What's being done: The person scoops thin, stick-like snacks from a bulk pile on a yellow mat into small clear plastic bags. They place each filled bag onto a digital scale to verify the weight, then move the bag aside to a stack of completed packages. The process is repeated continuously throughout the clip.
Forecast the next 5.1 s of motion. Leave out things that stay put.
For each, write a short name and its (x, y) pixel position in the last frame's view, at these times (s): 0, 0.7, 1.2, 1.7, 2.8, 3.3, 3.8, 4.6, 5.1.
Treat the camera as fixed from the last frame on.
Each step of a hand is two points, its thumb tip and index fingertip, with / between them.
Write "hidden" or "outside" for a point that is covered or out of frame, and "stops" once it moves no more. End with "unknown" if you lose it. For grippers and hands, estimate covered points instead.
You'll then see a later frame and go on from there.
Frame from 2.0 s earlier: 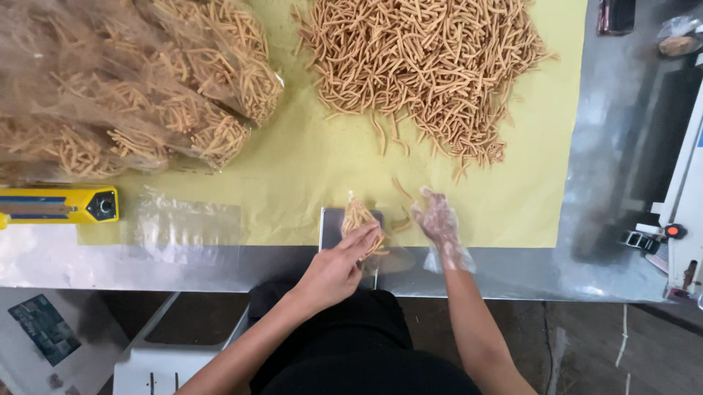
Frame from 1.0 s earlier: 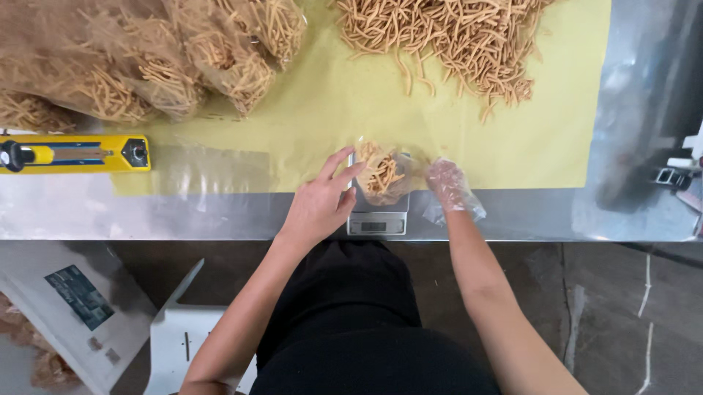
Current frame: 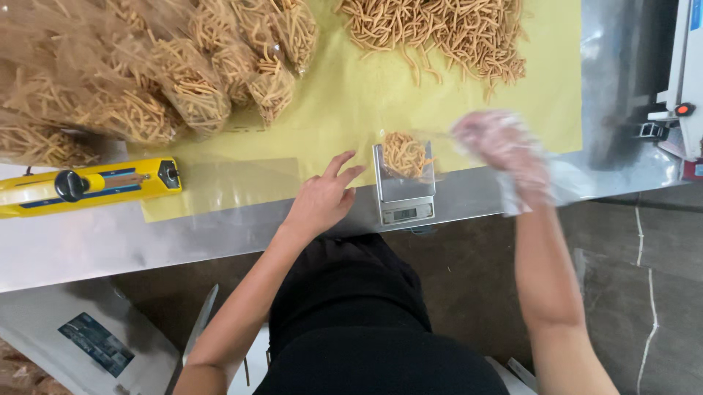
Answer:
small clear bag of snack sticks: (404, 155) (404, 155) (404, 155) (404, 155) (404, 155) (404, 155) (417, 151) (262, 80) (262, 79)
small bunch of snack sticks: hidden (428, 150) (518, 63) hidden hidden hidden hidden hidden hidden
left hand: (349, 195)/(360, 169) (346, 208)/(351, 183) (357, 197)/(360, 170) (379, 191)/(381, 165) (381, 194)/(374, 171) (391, 179)/(386, 156) (430, 145)/(438, 122) (304, 60)/(280, 36) (292, 178)/(271, 169)
right hand: (472, 131)/(468, 130) (423, 148)/(431, 145) (507, 72)/(512, 57) unknown

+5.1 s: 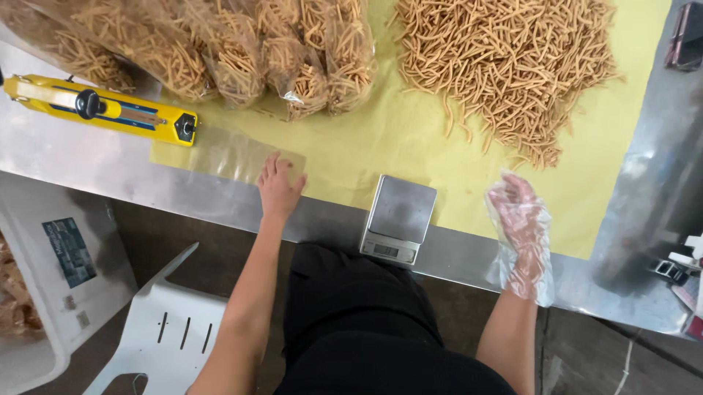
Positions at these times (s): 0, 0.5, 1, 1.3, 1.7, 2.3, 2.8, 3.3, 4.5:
small clear bag of snack sticks: (269, 165) (265, 160) (265, 170) (293, 176) (381, 124) (457, 103) (464, 135) (462, 88) (526, 92)
handful of snack sticks: hidden hidden hidden hidden hidden (522, 107) (528, 105) (598, 84) hidden
left hand: (302, 180)/(286, 165) (285, 186)/(280, 183) (266, 184)/(267, 188) (303, 178)/(299, 171) (395, 141)/(402, 127) (453, 102)/(456, 80) (458, 108)/(467, 103) (485, 114)/(491, 106) (498, 109)/(520, 57)
right hand: (493, 196)/(507, 177) (484, 194)/(496, 174) (533, 181)/(532, 176) (582, 182)/(572, 182) (531, 198)/(515, 198) (554, 99)/(523, 79) (559, 96)/(539, 76) (644, 83)/(629, 63) (626, 73)/(604, 86)

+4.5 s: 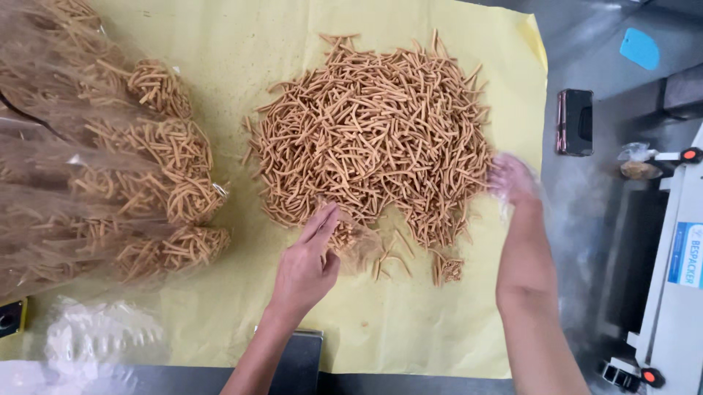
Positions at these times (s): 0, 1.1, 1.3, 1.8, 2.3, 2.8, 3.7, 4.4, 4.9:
small clear bag of snack sticks: (349, 239) (372, 219) (374, 220) (356, 236) (301, 271) outside outside outside (292, 361)
handful of snack sticks: hidden (451, 183) (416, 197) (370, 238) hidden hidden hidden hidden hidden
left hand: (328, 257)/(333, 204) (362, 228)/(369, 178) (363, 227)/(361, 175) (350, 246)/(341, 194) (300, 273)/(301, 240) outside/(267, 381) outside outside outside
right hand: (508, 148)/(494, 157) (492, 203)/(476, 169) (450, 187)/(440, 172) (421, 210)/(405, 209) (441, 197)/(436, 184) (440, 327)/(440, 314) (398, 282)/(398, 276) outside (316, 363)/(322, 354)

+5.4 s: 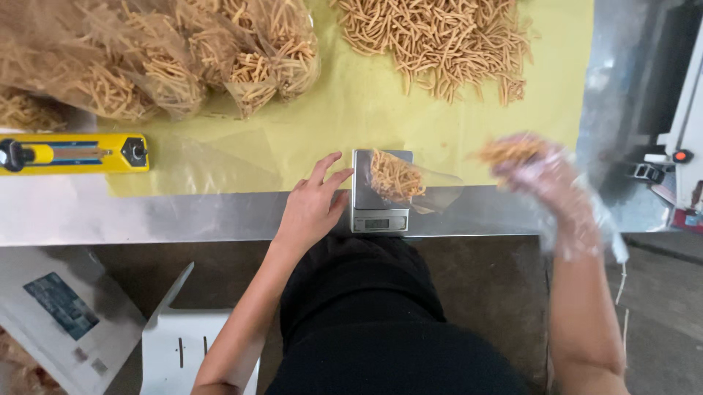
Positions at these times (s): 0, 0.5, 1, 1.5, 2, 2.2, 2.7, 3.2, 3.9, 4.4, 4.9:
small clear bag of snack sticks: (398, 178) (398, 178) (402, 175) (399, 170) (399, 170) (399, 170) (415, 166) (408, 166) (408, 166) (421, 170) (415, 169)
small bunch of snack sticks: (511, 151) (482, 172) (456, 192) hidden hidden hidden hidden hidden hidden hidden hidden
left hand: (345, 196)/(350, 172) (357, 202)/(362, 176) (377, 190)/(388, 164) (346, 205)/(348, 179) (347, 203)/(345, 177) (359, 194)/(360, 168) (394, 181)/(401, 155) (340, 209)/(339, 184) (382, 193)/(385, 167) (395, 190)/(404, 161) (382, 200)/(385, 175)
right hand: (502, 168)/(498, 149) (501, 3)/outside (446, 201)/(449, 181) (482, 87)/(482, 92) (431, 90)/(437, 92) (456, 106)/(458, 114) (475, 188)/(484, 171) (430, 103)/(443, 91) (489, 133)/(491, 138) (481, 169)/(484, 165) (431, 137)/(436, 123)

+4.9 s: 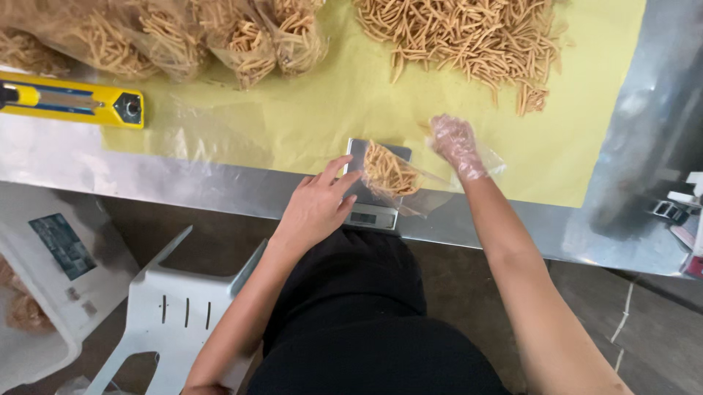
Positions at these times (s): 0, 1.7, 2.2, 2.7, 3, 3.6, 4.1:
small clear bag of snack sticks: (390, 172) outside outside hidden hidden hidden hidden
small clear bag of snack sticks: hidden hidden hidden (210, 133) (222, 140) (234, 143) (254, 130)
left hand: (353, 200)/(358, 174) outside outside/(325, 16) (260, 155)/(227, 143) (232, 143)/(230, 138) (247, 143)/(246, 134) (274, 157)/(279, 155)
right hand: (428, 139)/(436, 125) (444, 154)/(442, 155) (437, 145)/(442, 141) (411, 104)/(410, 104) (434, 139)/(434, 136) (482, 129)/(473, 127) (477, 75)/(457, 76)

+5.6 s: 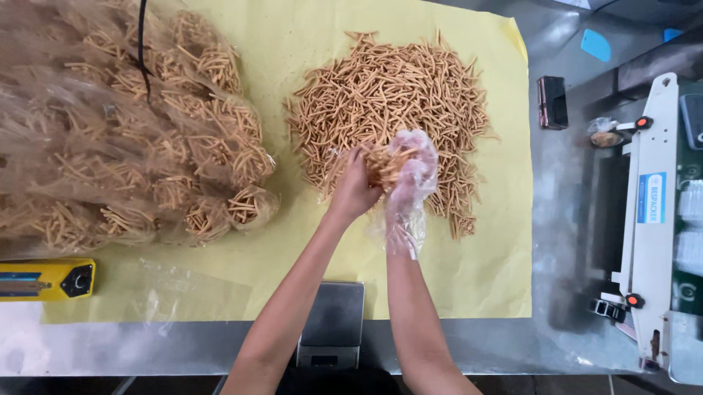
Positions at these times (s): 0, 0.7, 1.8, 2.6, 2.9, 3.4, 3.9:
small clear bag of snack sticks: (368, 170) (344, 175) (368, 192) (343, 220) (350, 272) (345, 341) (350, 335)
left hand: (378, 186)/(371, 149) (347, 197)/(338, 140) (356, 211)/(370, 166) (349, 231)/(337, 190) (340, 308)/(350, 256) (330, 372)/(341, 319) (332, 380)/(347, 327)
right hand: (411, 158)/(414, 137) (363, 224)/(330, 218) (464, 168)/(446, 153) (423, 167)/(420, 163) (463, 214)/(463, 209) (485, 201)/(498, 194) (415, 212)/(439, 190)

